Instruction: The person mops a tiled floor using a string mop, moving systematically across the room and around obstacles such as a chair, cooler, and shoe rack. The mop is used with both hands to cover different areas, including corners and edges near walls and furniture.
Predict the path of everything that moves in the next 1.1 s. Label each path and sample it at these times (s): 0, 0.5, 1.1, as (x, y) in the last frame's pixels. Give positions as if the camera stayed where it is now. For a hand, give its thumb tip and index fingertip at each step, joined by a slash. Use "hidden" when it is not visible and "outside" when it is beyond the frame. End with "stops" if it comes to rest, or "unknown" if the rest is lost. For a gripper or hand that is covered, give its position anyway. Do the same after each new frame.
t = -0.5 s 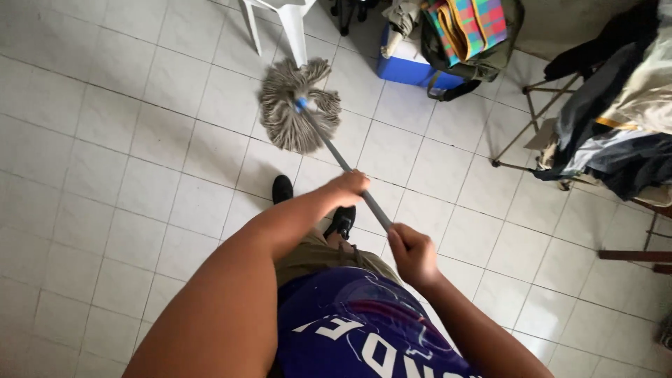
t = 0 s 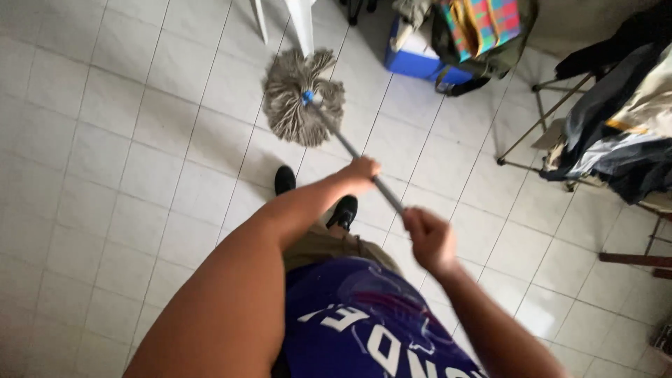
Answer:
right hand: (404, 221)/(402, 234) (393, 211)/(392, 225) (417, 209)/(409, 229)

